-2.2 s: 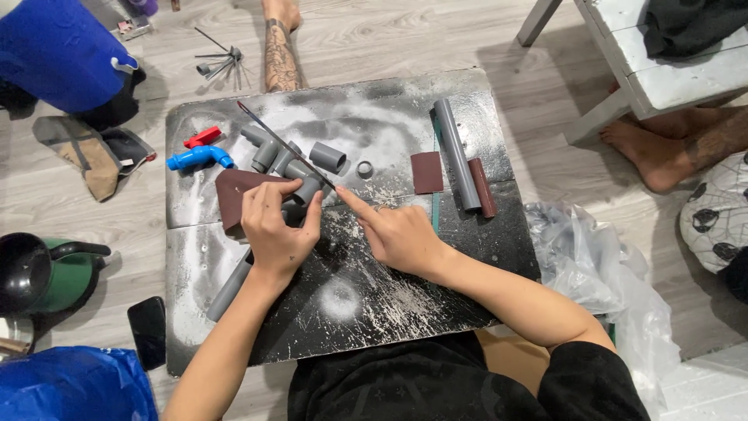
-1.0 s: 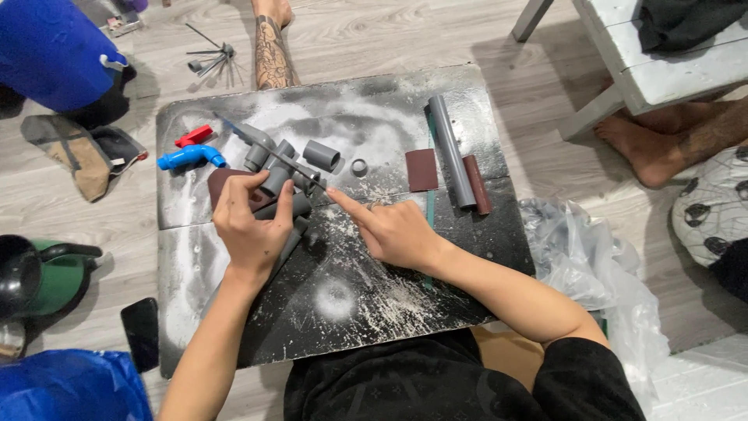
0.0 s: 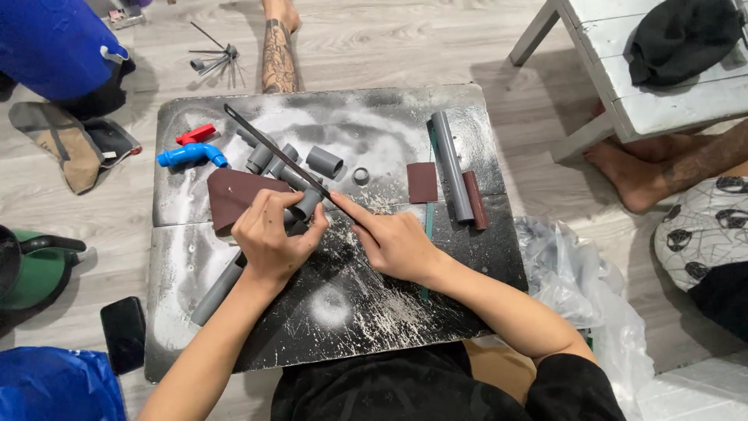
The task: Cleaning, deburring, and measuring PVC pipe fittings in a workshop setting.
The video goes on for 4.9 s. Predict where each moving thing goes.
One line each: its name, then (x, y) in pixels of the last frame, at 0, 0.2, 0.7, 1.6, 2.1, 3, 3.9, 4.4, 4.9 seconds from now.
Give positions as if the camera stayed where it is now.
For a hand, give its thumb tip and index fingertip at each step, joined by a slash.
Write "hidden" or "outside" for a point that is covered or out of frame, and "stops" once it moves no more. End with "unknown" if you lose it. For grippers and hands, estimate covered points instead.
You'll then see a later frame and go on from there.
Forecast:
thin hacksaw blade: (278, 151) (278, 151) (269, 158) (269, 171) (266, 170) (278, 161) (284, 170) (274, 164) (263, 167)
short gray PVC pipe piece: (307, 203) (309, 207) (274, 189) (244, 182) (247, 188) (275, 187) (272, 190) (283, 199) (266, 196)
left hand: (316, 198)/(299, 196) (326, 201)/(305, 195) (289, 185)/(267, 181) (260, 180)/(237, 176) (257, 181)/(245, 177) (291, 188)/(267, 179) (285, 186)/(266, 181) (294, 193)/(285, 185) (274, 188)/(265, 186)

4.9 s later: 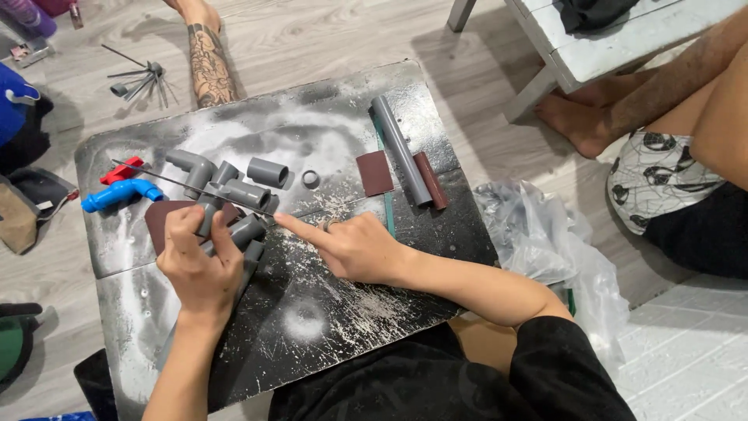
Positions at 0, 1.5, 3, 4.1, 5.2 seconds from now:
thin hacksaw blade: (194, 188) (196, 180) (202, 183) (194, 186) (206, 172)
short gray PVC pipe piece: (206, 219) (243, 227) (216, 215) (206, 218) (240, 218)
left hand: (215, 209)/(203, 208) (251, 214)/(239, 211) (226, 205)/(214, 204) (220, 211)/(203, 205) (253, 214)/(232, 203)

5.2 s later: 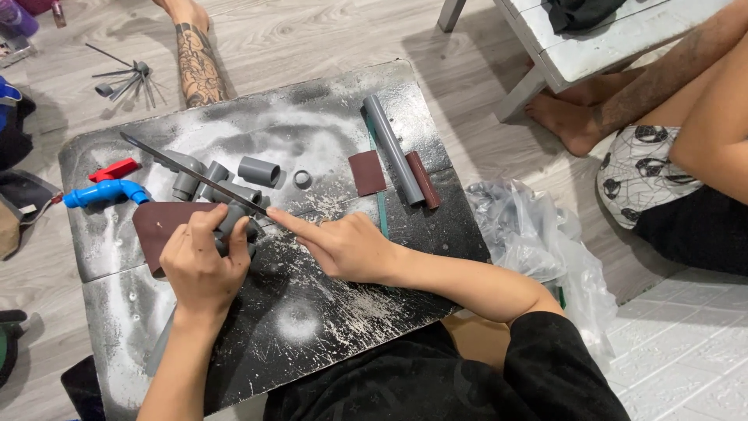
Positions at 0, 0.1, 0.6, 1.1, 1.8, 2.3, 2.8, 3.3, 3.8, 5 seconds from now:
thin hacksaw blade: (195, 174) (195, 175) (199, 176) (201, 170) (209, 167) (201, 180) (209, 167) (214, 173) stops
short gray PVC pipe piece: (231, 220) (232, 220) (236, 221) (243, 220) (256, 219) (231, 218) (263, 222) (266, 223) (266, 227) (261, 224)
left hand: (245, 216)/(223, 205) (247, 215)/(223, 204) (250, 217)/(229, 205) (254, 220)/(239, 206) (263, 218)/(247, 206) (238, 215)/(222, 205) (268, 221)/(255, 212) (275, 223)/(260, 214) (273, 225)/(257, 219) (267, 217)/(254, 208)

